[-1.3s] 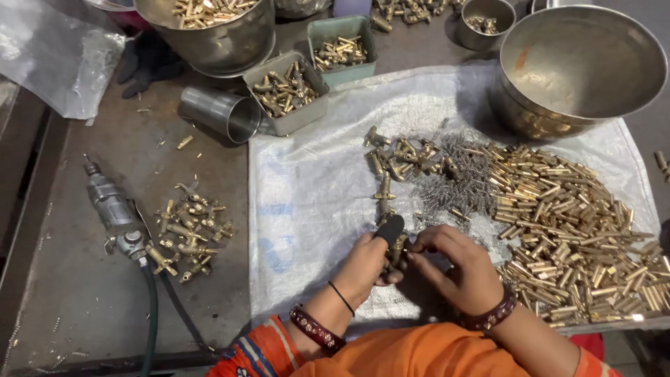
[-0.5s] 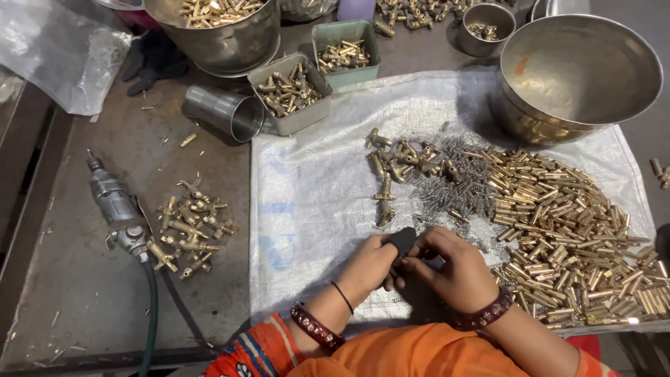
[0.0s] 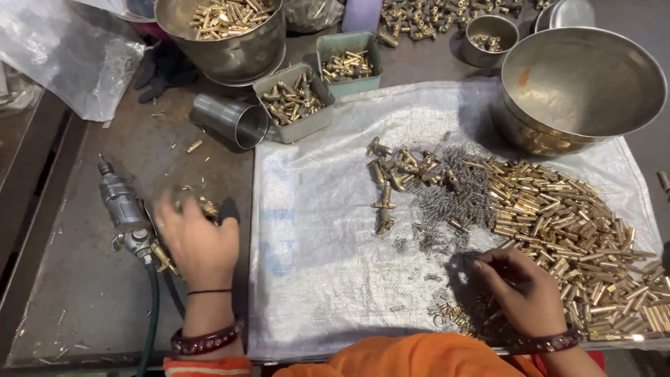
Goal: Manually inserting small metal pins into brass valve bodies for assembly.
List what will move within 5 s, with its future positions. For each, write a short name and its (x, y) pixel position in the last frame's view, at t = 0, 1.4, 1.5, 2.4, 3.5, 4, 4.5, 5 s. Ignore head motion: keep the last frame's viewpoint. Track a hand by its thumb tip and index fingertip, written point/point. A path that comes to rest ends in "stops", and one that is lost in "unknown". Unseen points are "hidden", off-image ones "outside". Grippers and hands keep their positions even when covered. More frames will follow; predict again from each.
brass valve body: (385, 224) (380, 240) (384, 242) (386, 241) (390, 240) (390, 243) (400, 253) (399, 258)
small brass pin: hidden hidden hidden hidden (417, 239) (419, 236) (413, 243) (407, 253)
left hand: (232, 219)/(206, 196) (382, 252)/(388, 230) (382, 258)/(386, 232) (389, 258)/(396, 235) (391, 256)/(406, 241) (397, 258)/(408, 239) (395, 272)/(411, 258) (408, 277)/(413, 272)
right hand: (483, 269)/(484, 261) (397, 240)/(390, 227) (397, 244)/(393, 230) (512, 302)/(514, 273) (427, 245)/(425, 232) (425, 253)/(421, 225) (429, 241)/(426, 227) (415, 258)/(414, 242)

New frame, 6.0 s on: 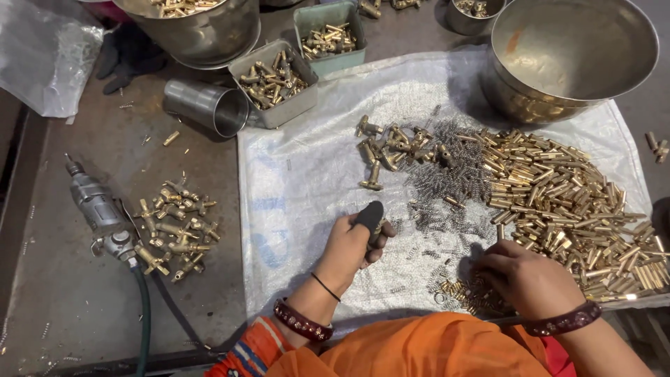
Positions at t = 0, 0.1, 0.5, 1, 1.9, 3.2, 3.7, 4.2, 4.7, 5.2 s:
brass valve body: (376, 232) (376, 233) (379, 237) (379, 239) (385, 246) (200, 179) stops
brass valve body: (373, 177) (373, 177) (373, 177) (373, 177) (373, 177) (378, 210) (382, 235) (380, 217) (372, 213) (423, 274)
left hand: (378, 211)/(389, 235) (377, 215)/(388, 234) (383, 208)/(393, 239) (374, 205)/(381, 233) (385, 221)/(393, 243) (388, 227)/(377, 189) (372, 253)/(369, 203) (373, 240)/(379, 201) (370, 231)/(366, 206) (409, 294)/(433, 278)
right hand: (487, 279)/(474, 265) (488, 279)/(475, 264) (463, 262)/(466, 247) (395, 239)/(395, 229) (402, 246)/(398, 234) (400, 203)/(392, 185) (402, 239)/(394, 222) (403, 233)/(391, 212) (401, 210)/(399, 197) (410, 187)/(404, 176)

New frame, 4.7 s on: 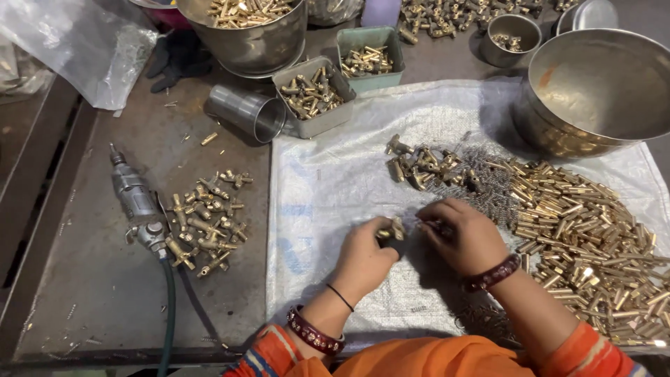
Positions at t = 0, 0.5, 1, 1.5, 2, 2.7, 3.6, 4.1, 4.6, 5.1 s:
brass valve body: (394, 229) (441, 294) (428, 308) (432, 288) (421, 280) (379, 227) (427, 273) (432, 277) (424, 291) (404, 263)
left hand: (390, 247)/(387, 221) (426, 313)/(451, 300) (413, 325)/(433, 319) (425, 305)/(450, 290) (426, 295)/(431, 287) (391, 241)/(405, 226) (431, 293)/(445, 277) (442, 295)/(445, 281) (434, 276)/(427, 276) (409, 240)/(417, 265)
right hand: (424, 228)/(422, 216) (435, 207)/(429, 195) (428, 213)/(428, 202) (464, 268)/(456, 252) (437, 283)/(439, 275) (557, 260)/(560, 241) (462, 269)/(451, 257) (450, 269)/(442, 262) (449, 281)/(439, 266) (471, 311)/(459, 297)

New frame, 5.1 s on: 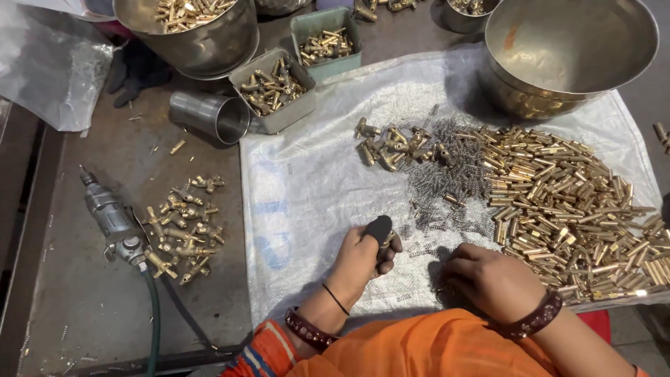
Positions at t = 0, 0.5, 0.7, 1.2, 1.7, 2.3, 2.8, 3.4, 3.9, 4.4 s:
left hand: (385, 224)/(396, 248) (385, 218)/(396, 251) (388, 221)/(395, 253) (409, 254)/(418, 265) (396, 235)/(403, 255) (390, 225)/(399, 249) (394, 224)/(399, 250) (375, 218)/(388, 247) (388, 231)/(399, 251) (382, 229)/(394, 254)
right hand: (454, 287)/(441, 274) (451, 288)/(438, 270) (452, 286)/(448, 266) (452, 258)/(444, 238) (466, 281)/(457, 266) (479, 275)/(477, 261) (470, 259)/(474, 244) (395, 251)/(392, 237) (398, 260)/(399, 245) (398, 260)/(398, 247)

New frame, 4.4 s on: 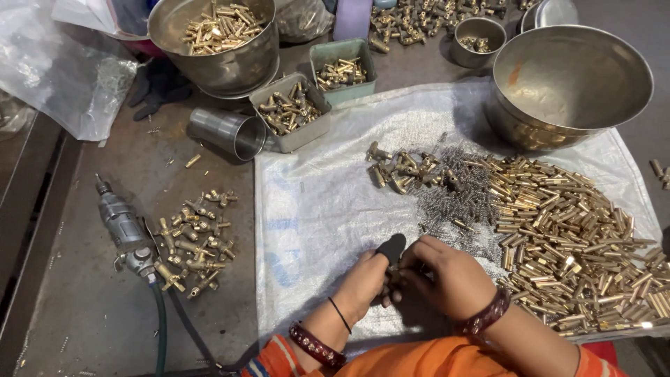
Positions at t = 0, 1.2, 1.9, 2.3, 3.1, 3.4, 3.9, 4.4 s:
brass valve body: hidden (384, 251) (425, 282) (401, 256) (398, 244) (370, 221) (412, 260) (417, 262)
left hand: (394, 245)/(405, 271) (393, 270)/(405, 252) (418, 296)/(437, 280) (398, 275)/(407, 254) (398, 265)/(406, 242) (380, 231)/(385, 214) (412, 279)/(432, 259) (410, 279)/(435, 270)
right hand: (411, 277)/(411, 264) (420, 219)/(424, 209) (402, 216)/(386, 199) (399, 217)/(399, 208) (420, 245)/(420, 237) (397, 292)/(389, 280) (526, 216)/(529, 202) (517, 213)/(527, 202)

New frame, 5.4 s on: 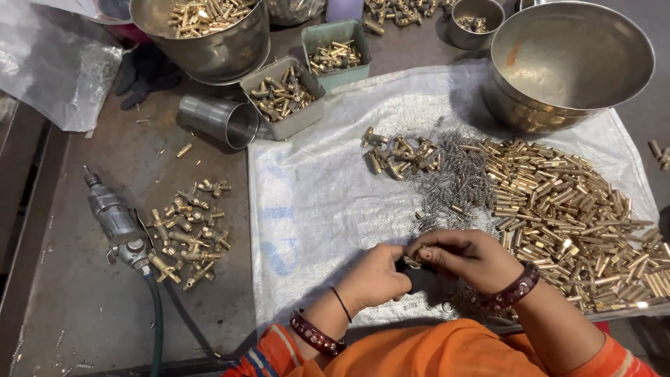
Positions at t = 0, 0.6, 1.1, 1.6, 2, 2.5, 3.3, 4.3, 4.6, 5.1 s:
brass valve body: (412, 262) (387, 255) (383, 250) (383, 250) (379, 248) (377, 249) (382, 259) (224, 267) stops
brass valve body: (374, 162) (374, 162) (374, 162) (374, 162) (374, 162) (374, 162) (374, 162) (374, 162) (376, 164) (389, 188)
left hand: (418, 279)/(419, 273) (393, 229)/(401, 251) (386, 221)/(399, 249) (384, 224)/(396, 247) (382, 219)/(393, 245) (373, 221)/(389, 243) (386, 230)/(397, 250) (363, 179)/(359, 169) (366, 167)/(364, 165) (384, 205)/(383, 188)
right hand: (425, 254)/(412, 253) (495, 222)/(493, 209) (478, 222)/(476, 210) (424, 220)/(416, 211) (428, 220)/(414, 211) (404, 239)/(399, 226) (398, 255)/(401, 245) (460, 260)/(464, 247) (458, 257)/(462, 245) (459, 233)/(453, 222)

